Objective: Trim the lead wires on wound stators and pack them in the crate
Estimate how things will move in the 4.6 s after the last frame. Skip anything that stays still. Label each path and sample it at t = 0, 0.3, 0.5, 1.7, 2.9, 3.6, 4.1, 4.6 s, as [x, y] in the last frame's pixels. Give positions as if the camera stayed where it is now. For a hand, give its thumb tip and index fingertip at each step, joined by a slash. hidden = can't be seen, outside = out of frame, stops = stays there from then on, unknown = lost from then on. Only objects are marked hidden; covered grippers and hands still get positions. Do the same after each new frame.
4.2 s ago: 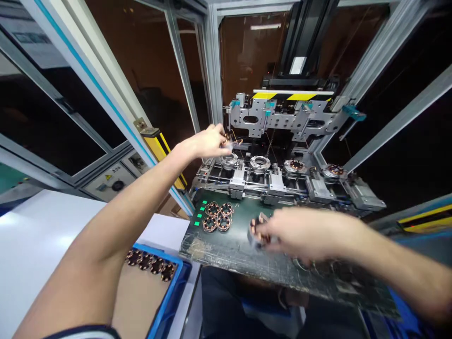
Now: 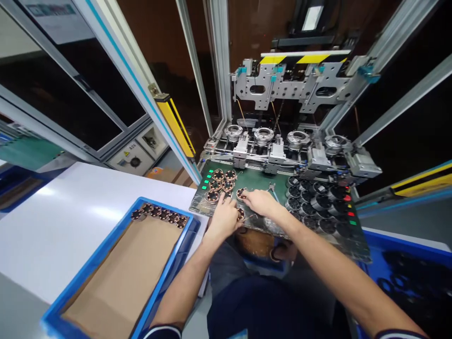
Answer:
copper-wound stator: [239, 215] [236, 205] stops
unwound black stator core: hidden hidden hidden [308, 117] [302, 136] [296, 135] stops
unwound black stator core: hidden hidden hidden [348, 127] [331, 141] [335, 140] stops
unwound black stator core: hidden hidden hidden hidden hidden [313, 183] [282, 143] [230, 122]
unwound black stator core: hidden hidden hidden hidden hidden [338, 191] [331, 165] [263, 126]
left hand: [242, 223]/[236, 219] [242, 213]/[241, 207] [289, 219]/[286, 212] [314, 126]/[314, 112] [304, 143]/[305, 122] [314, 192]/[318, 186] [286, 154]/[284, 143] [234, 131]/[232, 119]
right hand: [240, 205]/[241, 197] [284, 227]/[275, 225] [342, 232]/[330, 226] [346, 136]/[347, 122] [329, 154]/[333, 131] [334, 197]/[333, 182] [325, 172]/[326, 159] [263, 133]/[259, 122]

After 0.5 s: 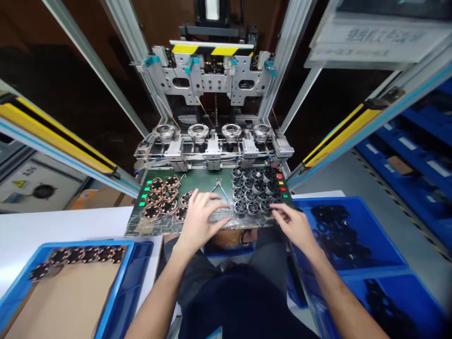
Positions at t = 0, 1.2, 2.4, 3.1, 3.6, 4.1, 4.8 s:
unwound black stator core: hidden [231, 111] [236, 129] [231, 129] stops
unwound black stator core: hidden [269, 117] [261, 131] stops
unwound black stator core: hidden hidden hidden [250, 173] [207, 141] [158, 124] [165, 126]
unwound black stator core: hidden hidden hidden [271, 175] [252, 155] [196, 124] [197, 129]
left hand: [229, 216]/[227, 208] [237, 120]/[234, 106] [238, 136]/[236, 116] [253, 180]/[256, 174] [213, 152]/[209, 141] [163, 133]/[159, 119] [161, 134]/[166, 122]
right hand: [275, 212]/[268, 208] [268, 126]/[267, 113] [261, 143]/[260, 122] [268, 181]/[267, 168] [249, 164]/[248, 151] [196, 131]/[191, 120] [183, 124]/[187, 120]

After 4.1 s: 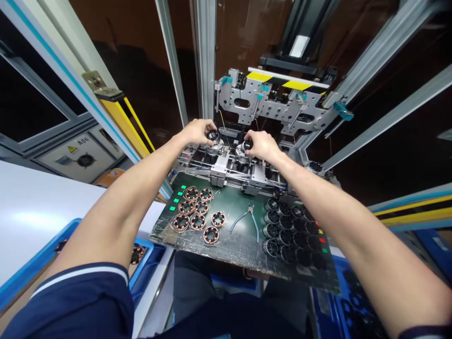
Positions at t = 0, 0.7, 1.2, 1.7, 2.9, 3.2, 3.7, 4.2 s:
unwound black stator core: [212, 135] [215, 137] [213, 137] [216, 142] [219, 144] [217, 143] [215, 142] [213, 141]
unwound black stator core: [248, 144] [246, 149] [242, 152] [242, 152] [242, 153] [246, 148] stops
left hand: [215, 145]/[214, 131] [210, 144]/[217, 133] [213, 144]/[217, 133] [226, 128]/[224, 135] [228, 130]/[221, 134] [228, 132]/[220, 134] [229, 132]/[220, 135] [215, 123]/[215, 122]
right hand: [247, 152]/[244, 139] [235, 141]/[238, 137] [226, 136]/[230, 143] [225, 139]/[230, 146] [223, 131]/[229, 137] [257, 115]/[249, 125] [295, 128]/[289, 137] [326, 146]/[316, 146]

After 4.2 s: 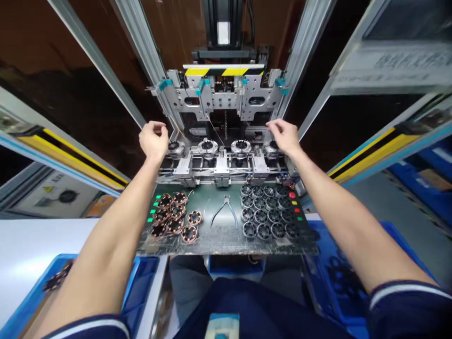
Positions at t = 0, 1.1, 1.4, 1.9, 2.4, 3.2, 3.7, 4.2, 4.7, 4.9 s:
copper-wound stator: [189, 234] [182, 315] [219, 336] outside [206, 306] [229, 322] [210, 305] outside outside outside
left hand: [162, 130]/[165, 128] [175, 333]/[190, 286] outside/[232, 334] outside/[237, 332] [226, 317]/[218, 296] [230, 325]/[238, 315] [229, 306]/[219, 296] outside/[235, 309] outside/[239, 327] outside/[235, 338]
right hand: [272, 125]/[267, 127] [310, 242]/[304, 226] outside/[228, 334] outside outside outside outside [237, 321]/[236, 328] [243, 316]/[247, 322] [247, 309]/[249, 313]

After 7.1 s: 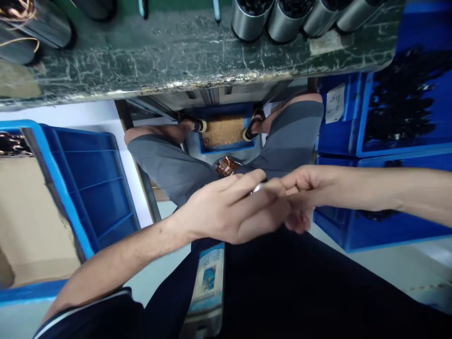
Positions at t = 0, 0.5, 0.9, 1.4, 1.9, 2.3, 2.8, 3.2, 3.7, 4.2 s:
copper-wound stator: [263, 191] [256, 200] [249, 208] [195, 179] [145, 152] [118, 7] outside stops
copper-wound stator: [95, 7] [95, 7] [95, 7] [95, 7] outside [235, 166] [251, 158] [202, 168] [181, 188] [227, 189]
left hand: [267, 211]/[278, 210] [259, 201]/[264, 185] [270, 214]/[262, 214] [219, 188]/[206, 170] [137, 158]/[126, 137] [112, 2]/outside [252, 208]/[225, 130] [226, 186]/[210, 134] [193, 231]/[192, 172] [248, 215]/[220, 162]
right hand: [280, 207]/[288, 219] [288, 229]/[290, 199] [282, 201]/[308, 217] [211, 170]/[232, 164] outside [239, 154]/[226, 150] [249, 167]/[246, 174] [237, 188]/[206, 150] [272, 212]/[269, 228] [243, 201]/[268, 209]

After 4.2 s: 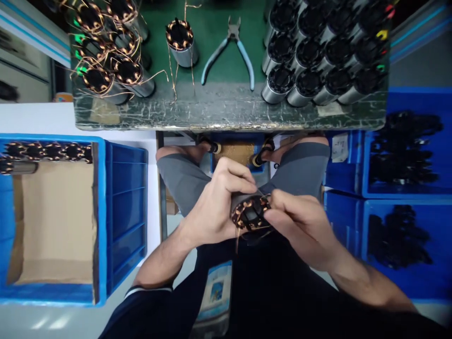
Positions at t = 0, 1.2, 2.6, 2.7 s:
copper-wound stator: [251, 213] [216, 183] [248, 225] [242, 229]
left hand: [270, 238]/[258, 193] [230, 191]/[233, 178] [278, 236]/[260, 211] [278, 236]/[258, 215]
right hand: [268, 225]/[287, 235] [252, 226]/[261, 237] [264, 208]/[265, 209] [277, 192]/[278, 192]

